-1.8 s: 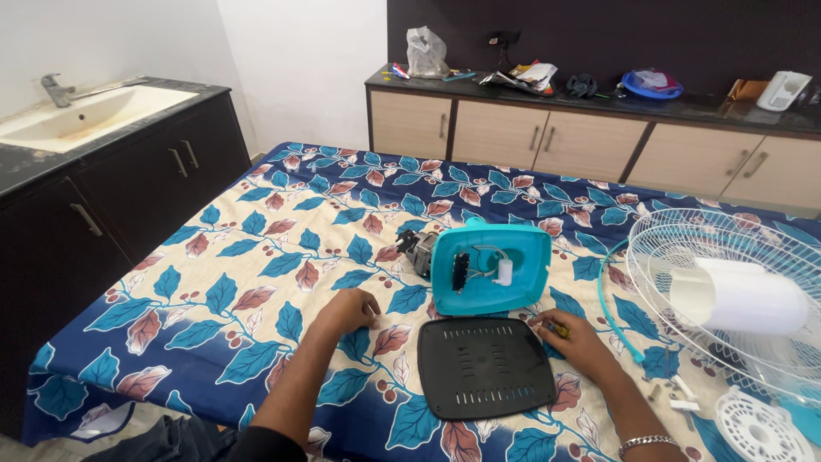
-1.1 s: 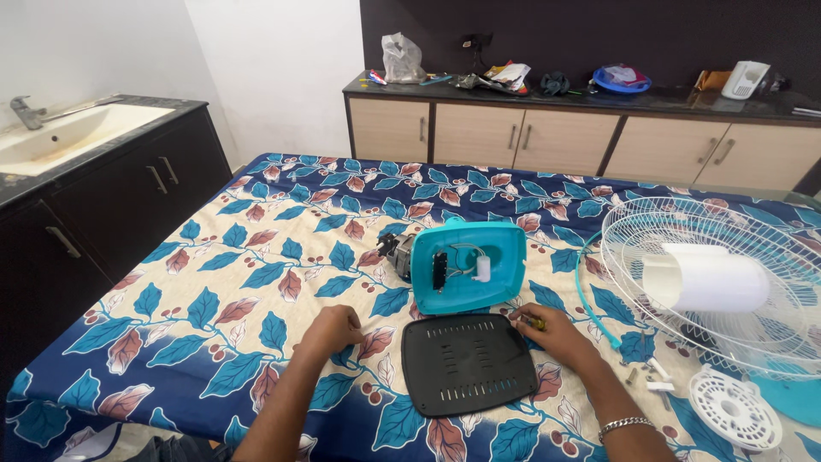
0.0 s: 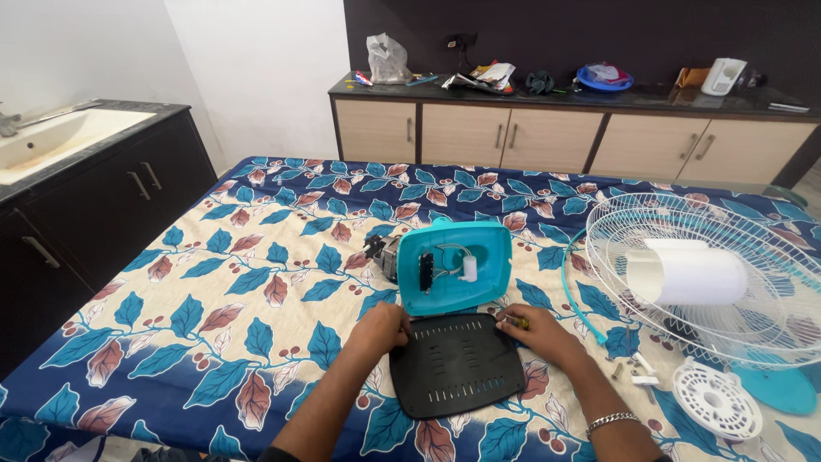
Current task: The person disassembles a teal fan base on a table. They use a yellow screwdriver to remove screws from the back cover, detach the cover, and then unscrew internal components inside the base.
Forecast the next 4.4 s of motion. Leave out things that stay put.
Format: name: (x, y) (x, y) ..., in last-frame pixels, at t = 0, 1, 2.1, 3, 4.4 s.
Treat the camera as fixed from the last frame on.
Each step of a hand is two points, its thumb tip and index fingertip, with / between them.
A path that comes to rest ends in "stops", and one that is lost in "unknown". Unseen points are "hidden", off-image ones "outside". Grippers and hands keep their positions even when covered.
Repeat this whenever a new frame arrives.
black vented base cover: (455, 364) (457, 364) (316, 358) (244, 366) (233, 364)
yellow screwdriver: (514, 321) (520, 316) (514, 317) (513, 314) (518, 294)
left hand: (401, 340)/(405, 331) (399, 364)/(381, 342) (265, 337)/(261, 328) (227, 332)/(203, 322) (403, 298)/(394, 275)
right hand: (498, 327)/(499, 321) (504, 337)/(508, 325) (493, 322)/(499, 330) (495, 317)/(497, 327) (512, 301)/(514, 276)

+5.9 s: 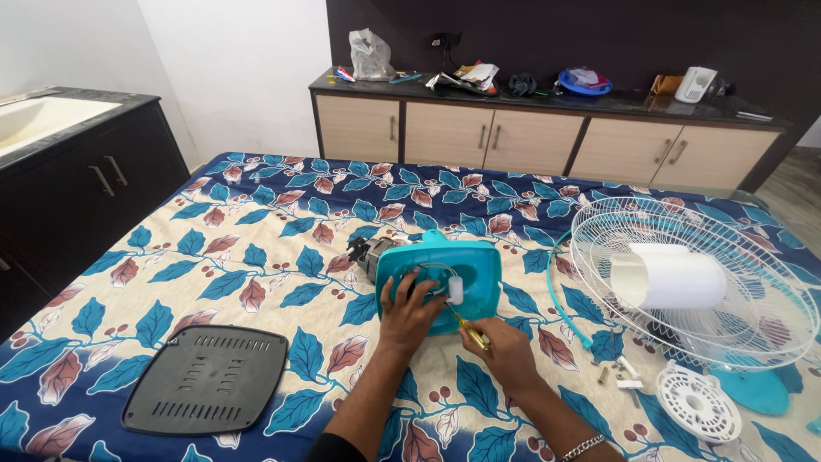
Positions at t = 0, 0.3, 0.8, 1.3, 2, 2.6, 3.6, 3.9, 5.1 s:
yellow screwdriver: (472, 334) (469, 336) (464, 332) (454, 335) (455, 324) (456, 325) (462, 337) (461, 323) (462, 321)
right hand: (461, 335)/(471, 326) (457, 338)/(465, 328) (454, 334)/(458, 322) (452, 345)/(445, 339) (455, 345)/(446, 333) (461, 351)/(466, 350) (467, 334)/(459, 334) stops

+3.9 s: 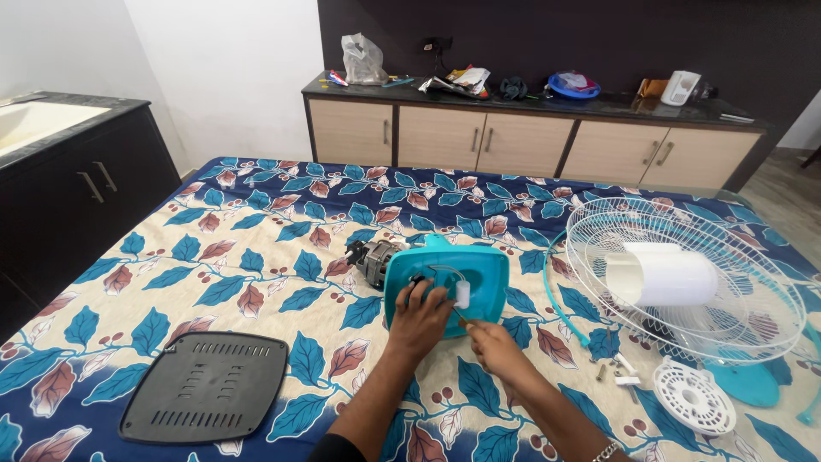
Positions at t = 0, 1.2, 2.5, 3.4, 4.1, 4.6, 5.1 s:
teal fan base with motor: (445, 290) (439, 285) (440, 280) (437, 282) stops
right hand: (469, 325)/(456, 323) (473, 339)/(459, 328) (451, 355)/(455, 340) (453, 356)/(449, 341) (461, 347)/(450, 335) (455, 353)/(450, 340) (454, 353)/(459, 328)

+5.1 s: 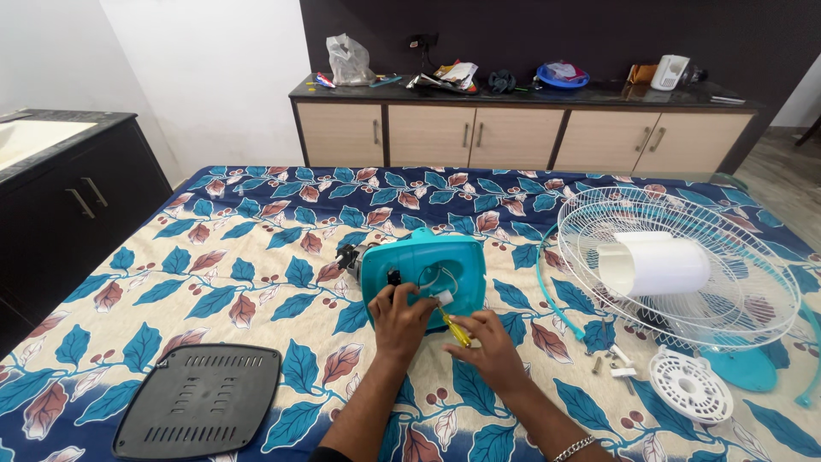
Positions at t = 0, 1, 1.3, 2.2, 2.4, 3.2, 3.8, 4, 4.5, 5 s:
yellow screwdriver: (455, 330) (442, 328) (443, 321) (440, 318) stops
right hand: (446, 354)/(449, 329) (452, 350)/(438, 346) (451, 349)/(436, 336) (447, 352)/(439, 343) (440, 350)/(442, 339) (441, 339)/(431, 330) (440, 337)/(437, 323) (441, 340)/(434, 327) (434, 343)/(436, 327) (447, 339)/(433, 329)

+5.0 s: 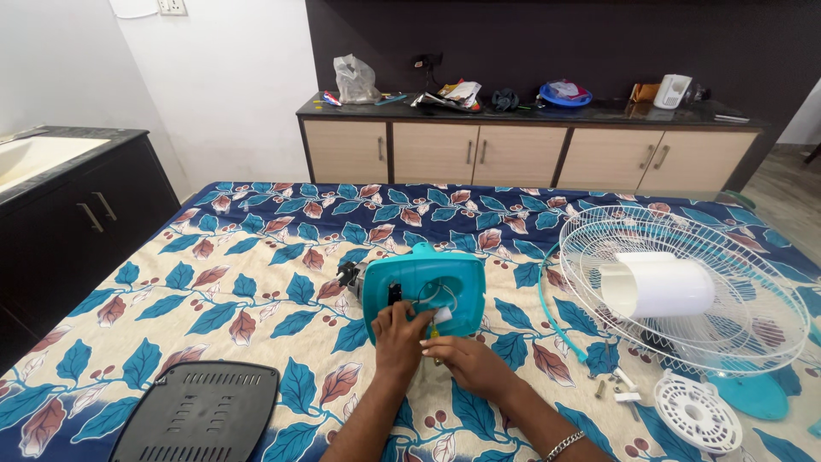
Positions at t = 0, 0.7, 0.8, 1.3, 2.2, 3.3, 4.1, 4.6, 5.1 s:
yellow screwdriver: (435, 338) (473, 325) (472, 328) (454, 345) (459, 348) (430, 348) (430, 353) stops
teal fan base with motor: (423, 298) (422, 298) (424, 298) (425, 299) (425, 299) (443, 298) stops
white capacitor: (441, 314) (436, 330) (435, 333) (441, 338) stops
left hand: (424, 327)/(433, 312) (432, 324)/(426, 318) (425, 321)/(421, 315) (294, 363)/(291, 355) (259, 368)/(257, 357) (416, 337)/(404, 327) (414, 337)/(409, 325) stops
right hand: (446, 360)/(432, 350) (471, 331)/(466, 319) (469, 332)/(464, 320) (453, 352)/(450, 339) (452, 356)/(450, 341) (432, 371)/(439, 359) stops

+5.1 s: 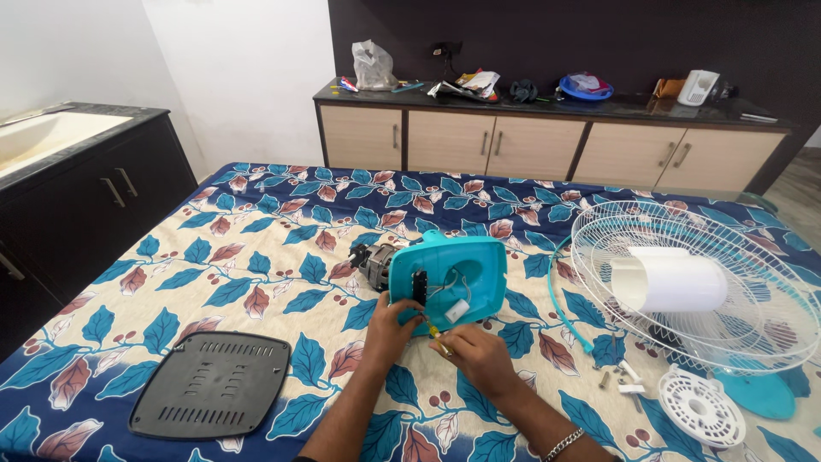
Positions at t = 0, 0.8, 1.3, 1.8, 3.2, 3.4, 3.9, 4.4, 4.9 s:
right hand: (433, 349)/(442, 340) (437, 360)/(426, 345) (439, 359)/(428, 346) (440, 357)/(430, 346) (441, 352)/(435, 340) (447, 350)/(439, 338) (442, 353)/(436, 340) (440, 355)/(442, 336) (446, 347)/(446, 332)

